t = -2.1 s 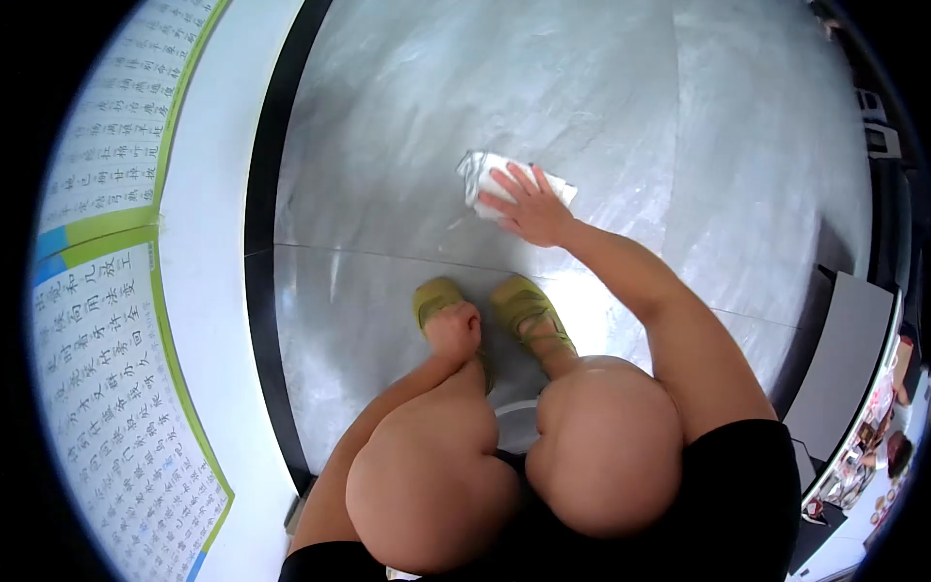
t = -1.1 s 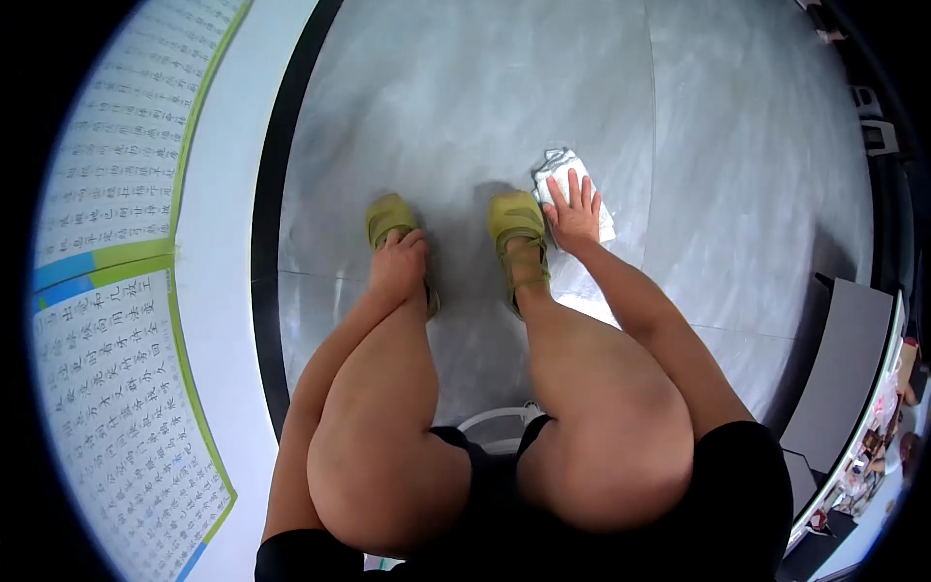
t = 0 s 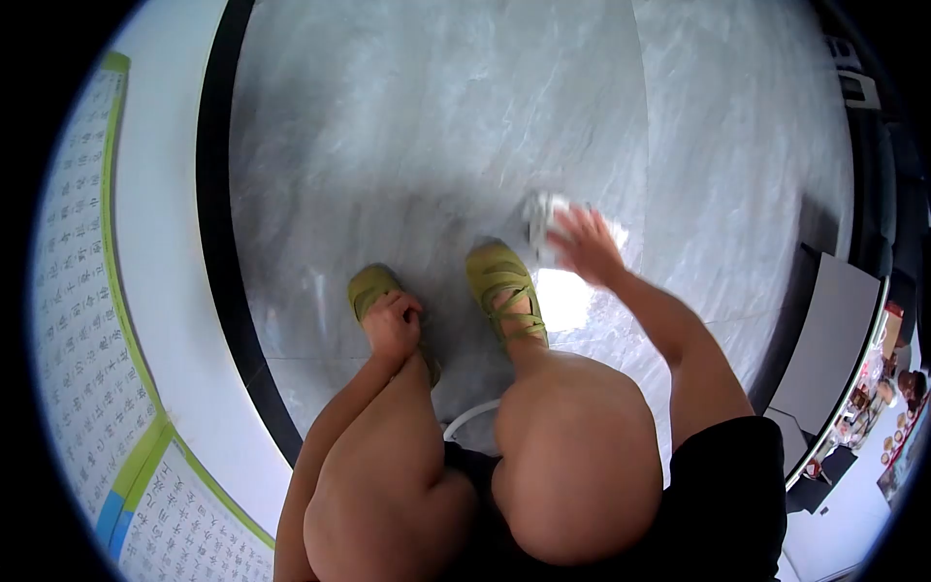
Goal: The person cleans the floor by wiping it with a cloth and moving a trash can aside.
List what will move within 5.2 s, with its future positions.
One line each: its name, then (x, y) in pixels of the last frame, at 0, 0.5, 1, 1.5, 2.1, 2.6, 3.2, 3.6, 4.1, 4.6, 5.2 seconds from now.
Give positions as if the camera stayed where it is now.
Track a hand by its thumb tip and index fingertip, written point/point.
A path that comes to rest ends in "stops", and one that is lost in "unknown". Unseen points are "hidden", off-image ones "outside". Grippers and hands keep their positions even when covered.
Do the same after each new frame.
white cleaning cloth: (570, 233) (568, 193) (644, 159) (407, 206) (382, 152) (316, 81) (267, 178) (257, 158) (261, 228) (288, 90) (355, 91)
left hand: (409, 310)/(416, 310) (410, 309)/(419, 310) (409, 308)/(416, 309) (409, 308)/(415, 309) (409, 310)/(412, 311) (411, 320)/(412, 316) (461, 534)/(470, 539) (454, 503)/(463, 508) (449, 492)/(458, 498) (518, 420)/(524, 424) (612, 378)/(610, 382)
right hand: (559, 262)/(548, 236) (542, 215)/(549, 181) (627, 145)/(650, 133) (399, 245)/(372, 230) (365, 186)/(346, 168) (305, 103)/(287, 90) (273, 204)/(252, 211) (251, 188)/(233, 187) (269, 256)/(250, 263) (277, 113)/(260, 101) (356, 120)/(332, 108)

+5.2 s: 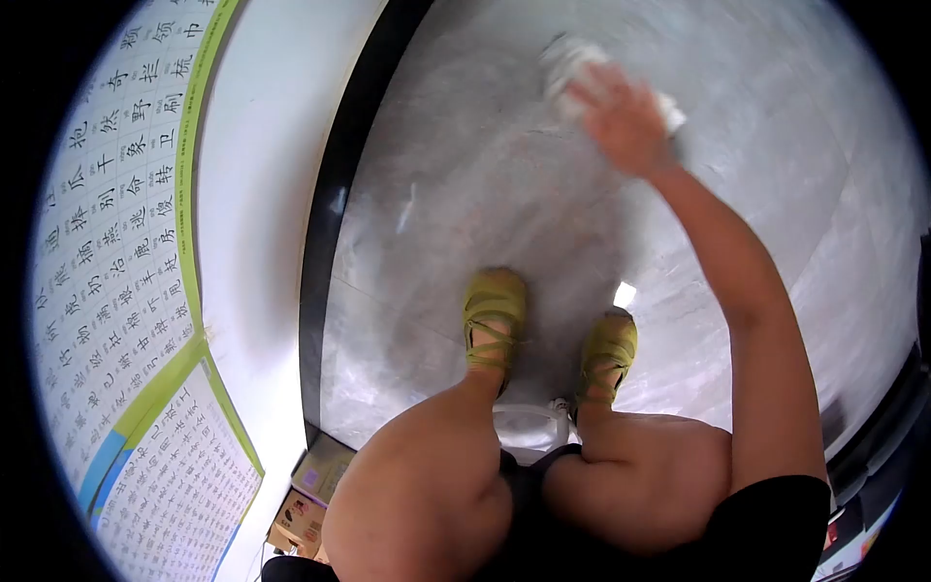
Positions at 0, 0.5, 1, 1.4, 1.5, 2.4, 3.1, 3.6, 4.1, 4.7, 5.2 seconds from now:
white cleaning cloth: (607, 92) (602, 235) (713, 312) (695, 369) (697, 375) (762, 290) (690, 107) (817, 162) (604, 70) outside outside
left hand: (648, 485)/(640, 482) (463, 474)/(458, 473) (463, 356)/(469, 354) (524, 505)/(513, 502) (552, 486)/(538, 485) (620, 301)/(600, 316) (615, 255)/(594, 259) (592, 201)/(579, 198) (570, 206)/(565, 203) (583, 205)/(577, 201) (580, 211)/(576, 208)
right hand: (587, 120)/(572, 88) (593, 267)/(572, 245) (690, 313)/(713, 293) (670, 369)/(697, 359) (673, 376)/(699, 366) (766, 271)/(782, 276) (669, 115)/(664, 84) (811, 138)/(827, 140) (572, 99)/(557, 62) outside outside

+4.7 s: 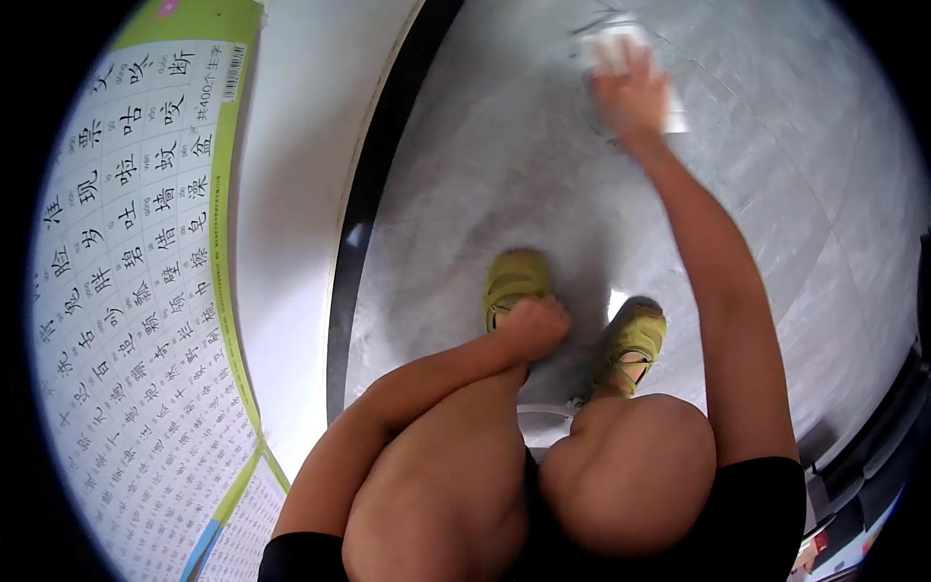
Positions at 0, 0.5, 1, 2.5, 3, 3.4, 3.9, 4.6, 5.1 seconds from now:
white cleaning cloth: (633, 76) (506, 94) (494, 48) (693, 418) (715, 418) (746, 400) (700, 437) (826, 271) (675, 462)
left hand: (555, 331)/(551, 327) (552, 336)/(550, 332) (552, 340)/(550, 335) (585, 456)/(577, 452) (629, 351)/(623, 347) (753, 319)/(753, 314) (759, 326)/(760, 321) (763, 323)/(760, 320) (768, 310)/(767, 307)
right hand: (593, 77)/(596, 45) (489, 133)/(459, 100) (457, 66)/(449, 41) (690, 408)/(703, 407) (723, 403)/(732, 409) (740, 391)/(756, 384) (707, 426)/(712, 432) (822, 265)/(831, 250) (681, 452)/(685, 462)

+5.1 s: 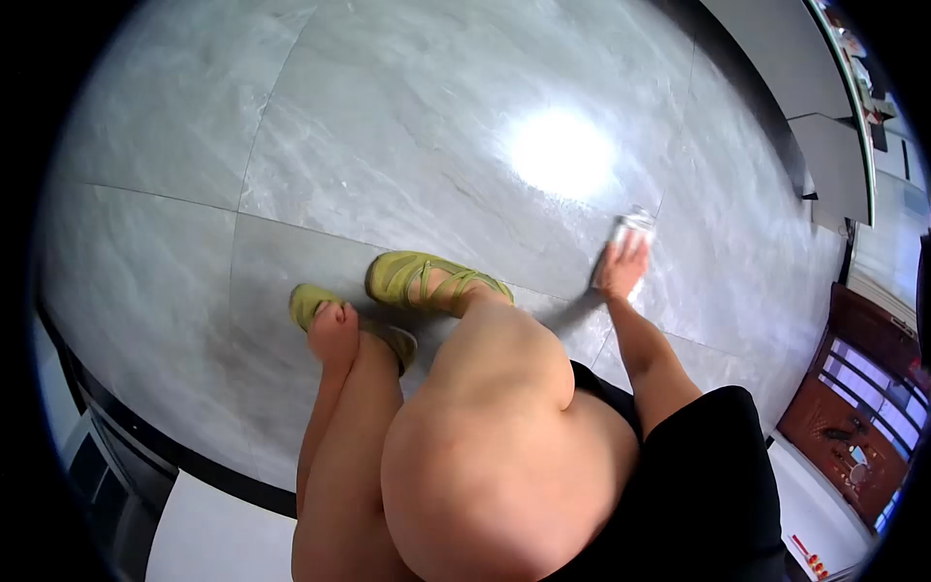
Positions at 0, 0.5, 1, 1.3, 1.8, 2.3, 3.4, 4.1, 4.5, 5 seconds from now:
white cleaning cloth: (627, 250) (506, 134) (595, 167) (659, 185) (427, 129) (662, 182) (605, 79) (500, 36) (683, 98) outside
left hand: (346, 310)/(340, 325) (382, 283)/(374, 297) (383, 279)/(375, 294) (380, 281)/(373, 295) (379, 282)/(375, 293) (404, 276)/(400, 282) (476, 227)/(471, 230) (478, 225)/(473, 225) (480, 225)/(474, 223) (475, 235)/(471, 232)
right hand: (611, 243)/(632, 227) (478, 136)/(489, 109) (567, 167)/(589, 144) (645, 162)/(668, 162) (409, 158)/(391, 136) (648, 171)/(664, 158) (585, 77)/(596, 57) (478, 51)/(466, 29) (672, 81)/(691, 83) outside

